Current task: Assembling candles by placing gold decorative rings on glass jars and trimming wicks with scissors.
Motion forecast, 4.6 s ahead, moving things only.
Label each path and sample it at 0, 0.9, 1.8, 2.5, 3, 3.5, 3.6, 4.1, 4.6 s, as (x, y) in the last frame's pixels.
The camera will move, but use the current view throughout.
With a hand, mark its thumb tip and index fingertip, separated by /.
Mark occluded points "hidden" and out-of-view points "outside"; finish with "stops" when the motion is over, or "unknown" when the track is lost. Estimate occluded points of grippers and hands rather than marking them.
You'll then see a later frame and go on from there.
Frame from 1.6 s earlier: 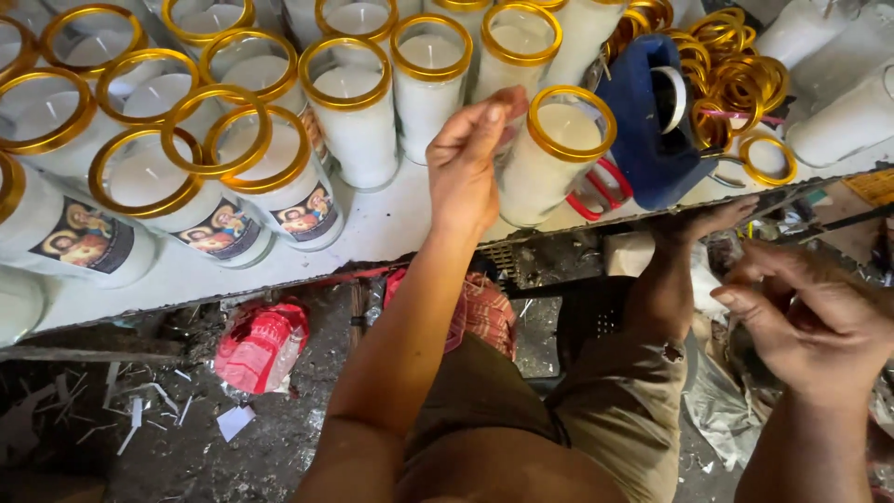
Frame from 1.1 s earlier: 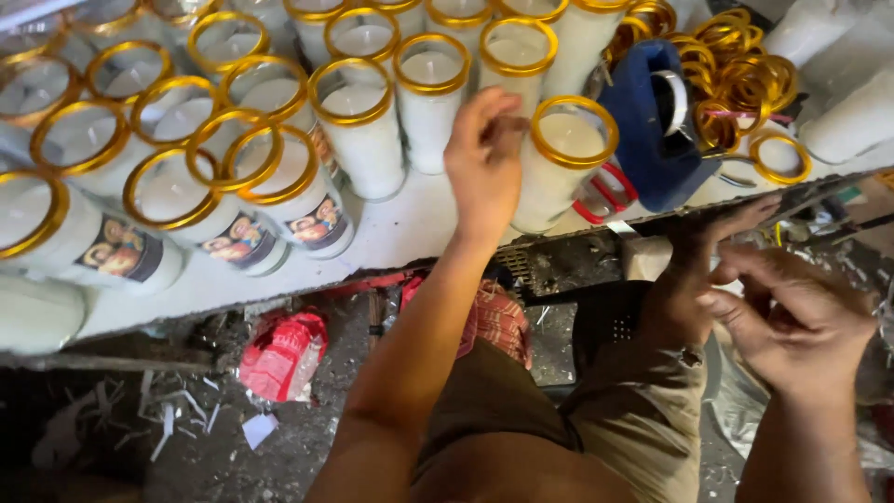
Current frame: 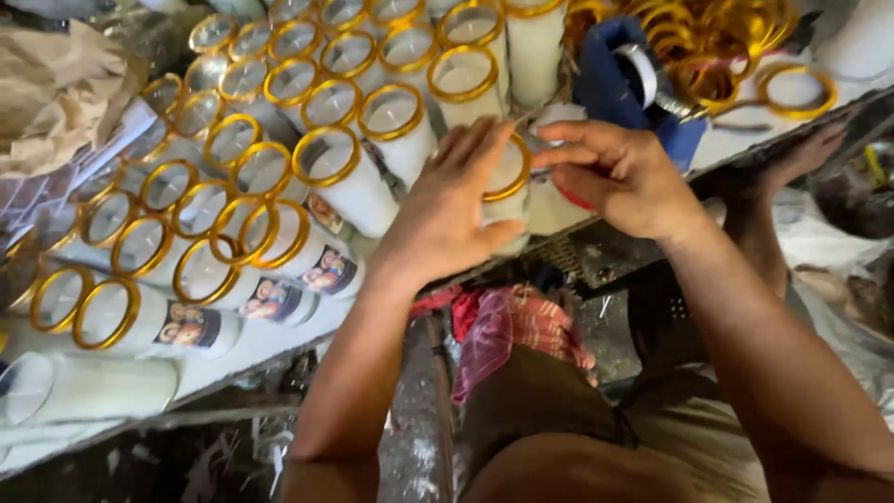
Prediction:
tall white glass candle with gold rim: (503, 196) (498, 207) (484, 203) (512, 192) (496, 192) (507, 181) (502, 177) (499, 182) (486, 187)
left hand: (517, 226)/(506, 118) (495, 240)/(527, 114) (479, 239)/(490, 91) (522, 215)/(544, 146) (525, 222)/(449, 94) (550, 215)/(477, 136) (536, 213)/(481, 137) (531, 203)/(478, 129) (505, 209)/(431, 132)
right hand: (553, 177)/(534, 133) (532, 182)/(508, 162) (519, 193)/(498, 171) (573, 204)/(575, 207) (552, 152)/(547, 116) (542, 154)/(537, 129) (537, 158)/(532, 133) (512, 85)/(514, 107) (585, 291)/(587, 313)

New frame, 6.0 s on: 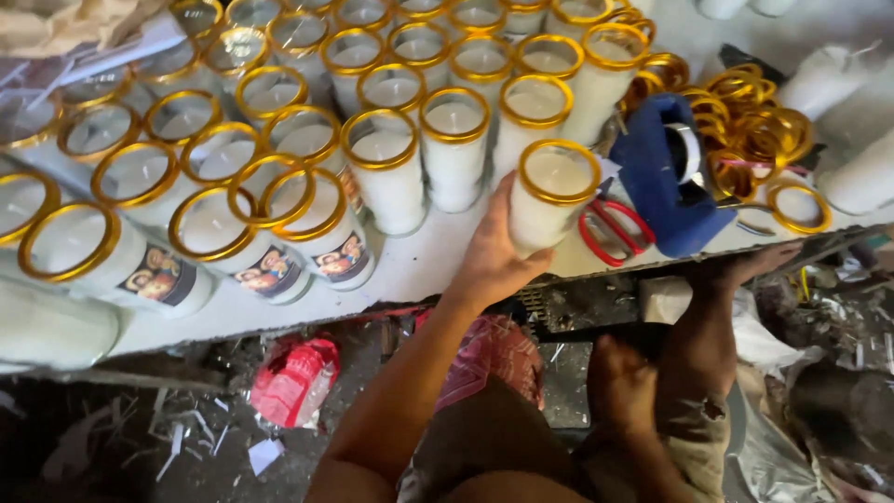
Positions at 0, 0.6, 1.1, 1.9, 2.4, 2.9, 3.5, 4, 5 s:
strip of clear tape: hidden hidden hidden hidden hidden hidden (723, 190) (675, 260) hidden
left hand: (552, 248)/(520, 169) (557, 250)/(517, 178) (562, 252)/(524, 184) (566, 245)/(524, 179) (695, 346)/(682, 299) (771, 304)/(774, 262) (744, 319)/(731, 267) (684, 282)/(687, 266) (516, 159)/(502, 152)
right hand: (606, 340)/(599, 373) (562, 111)/(549, 178) (832, 242)/(820, 232) (830, 247)/(834, 214) (737, 165)/(764, 144) (867, 369)/(893, 343) (734, 217)/(732, 201) (686, 283)/(694, 235) (661, 290)/(676, 260)

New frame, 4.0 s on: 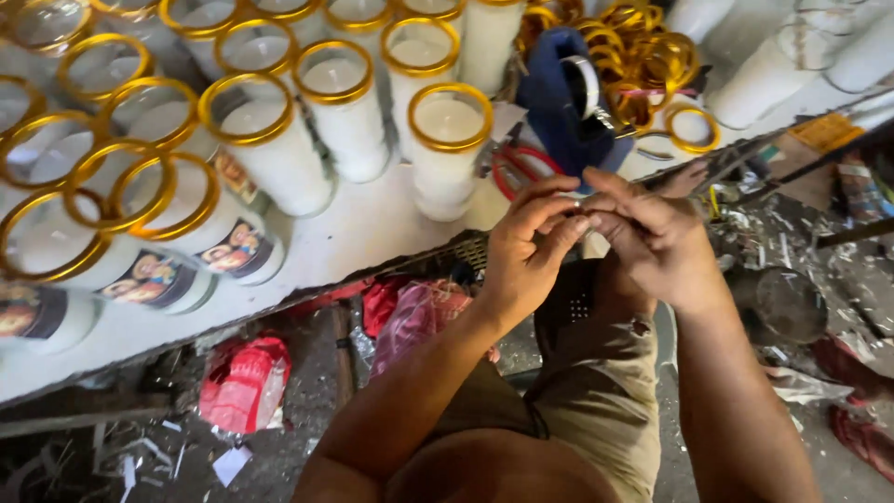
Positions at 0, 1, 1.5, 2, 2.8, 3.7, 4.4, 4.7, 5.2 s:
tall white glass candle with gold rim: (447, 149) (447, 149) (447, 149) (466, 161) (466, 174) (469, 179) (468, 180) (462, 174) (454, 172)
left hand: (583, 218)/(584, 202) (404, 114)/(389, 108) (491, 160)/(466, 136) (476, 179)/(457, 143) (492, 216)/(459, 104) (485, 216)/(504, 110) (496, 211)/(445, 113) (490, 239)/(430, 150) (469, 232)/(424, 161)
right hand: (586, 218)/(585, 169) (562, 229)/(570, 197) (542, 260)/(567, 239) (506, 133)/(501, 76) (495, 161)/(505, 149) (505, 166)/(522, 122) (509, 147)/(507, 124) (533, 94)/(525, 97) (529, 37)/(535, 95)

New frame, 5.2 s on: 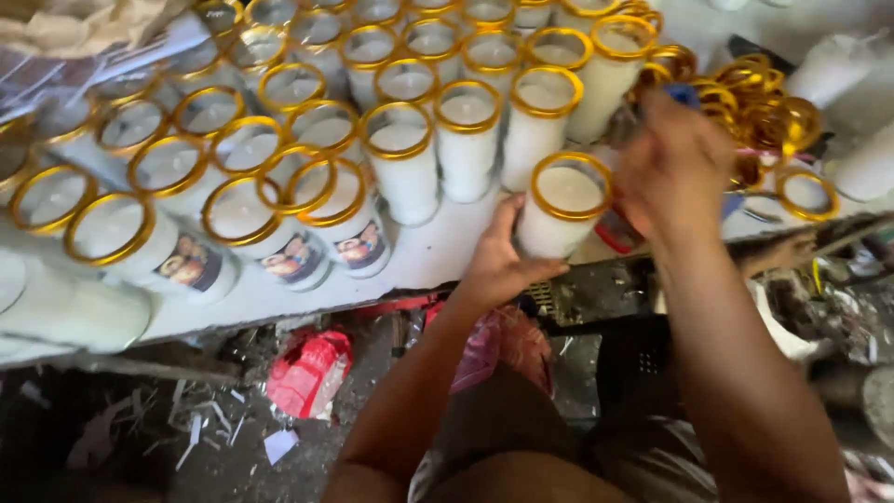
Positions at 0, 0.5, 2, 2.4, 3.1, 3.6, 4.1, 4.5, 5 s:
tall white glass candle with gold rim: (562, 207) (491, 176) (471, 151) stops
short white glass candle: (866, 165) (866, 165) (866, 165) (866, 165) (866, 165) (891, 163) (749, 169) (542, 228) (550, 220)
wooden wick-holder stick: hidden hidden hidden outside outside outside (730, 172) (543, 209) (539, 202)
left hand: (566, 263)/(530, 194) (498, 231)/(448, 194) (445, 236)/(433, 224) (459, 232)/(436, 210) (462, 235)/(447, 216) (464, 238)/(451, 222) (526, 239)/(513, 214) (553, 273)/(514, 187) (550, 259)/(504, 183)
right hand: (657, 99)/(655, 149) (556, 266)/(568, 308) (524, 201)/(527, 201) (509, 185)/(522, 198) outside (886, 153)/outside (771, 200)/outside (529, 257)/(587, 163) (610, 226)/(610, 196)

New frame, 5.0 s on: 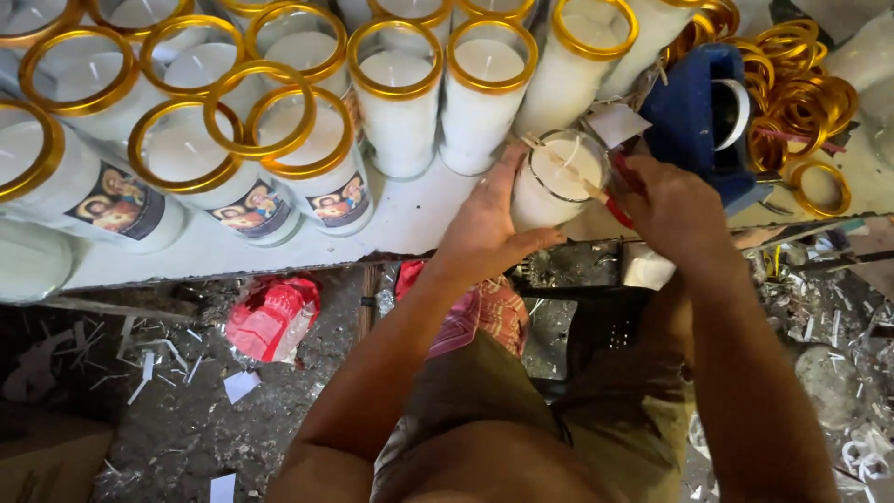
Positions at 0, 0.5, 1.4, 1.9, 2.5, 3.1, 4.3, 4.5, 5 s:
red-handled scissors: (622, 193) (708, 189) (663, 246) (655, 245) (593, 218) stops
gold decorative ring: (820, 189) (820, 189) (820, 189) (820, 189) (820, 189) (820, 189) (820, 189) (822, 185) (861, 171)
small white paper card: (616, 124) (616, 124) (616, 124) (616, 124) (616, 124) (662, 107) (623, 105) stops
left hand: (568, 235)/(522, 138) (563, 229)/(529, 147) (556, 230)/(528, 150) (562, 228)/(521, 152) (570, 226)/(516, 144) (561, 230)/(517, 156) (577, 227)/(523, 154) (579, 223)/(534, 159) (585, 218)/(540, 157)
right hand: (624, 196)/(630, 163) (687, 210)/(702, 151) (655, 263)/(661, 202) (641, 255)/(649, 196) (590, 218)/(597, 193) (674, 123)/(682, 112) (636, 156)/(641, 126) (820, 165)/(823, 159) (859, 227)/(860, 191)

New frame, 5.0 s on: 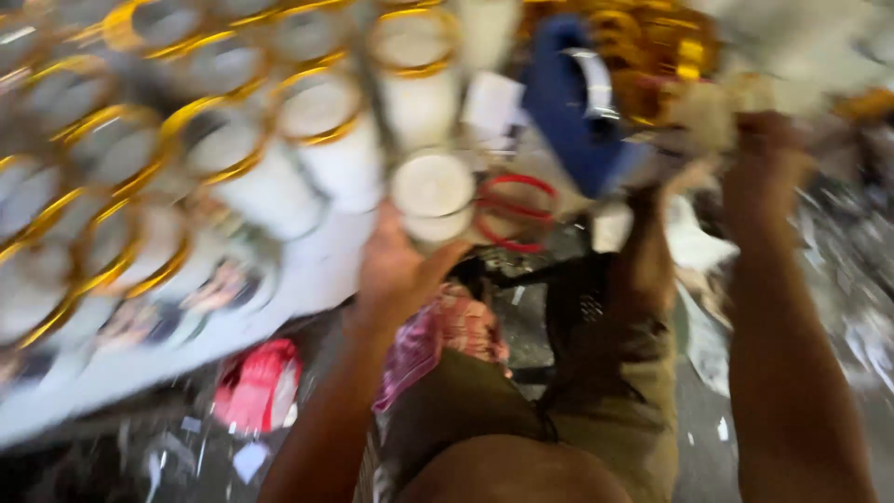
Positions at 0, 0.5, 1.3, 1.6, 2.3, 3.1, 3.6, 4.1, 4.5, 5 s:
gold decorative ring: (751, 95) (438, 172) (438, 180) stops
strip of clear tape: hidden hidden hidden hidden hidden hidden hidden (625, 125) (636, 147) (512, 267)
left hand: (464, 238)/(413, 187) (442, 234)/(362, 152) (446, 235)/(401, 170) (447, 233)/(402, 170) (450, 232)/(402, 167) (606, 256)/(616, 241) (661, 247)/(661, 206) (657, 268)/(638, 208) (639, 289)/(619, 214) (479, 271)/(482, 267)
right hand: (751, 157)/(740, 122) (448, 206)/(434, 205) (454, 216)/(431, 222) (449, 220)/(457, 167) (458, 217)/(469, 164) (731, 160)/(775, 120) (690, 202)/(708, 177) (635, 155)/(633, 140) (639, 206)/(631, 166) (558, 267)/(548, 243)

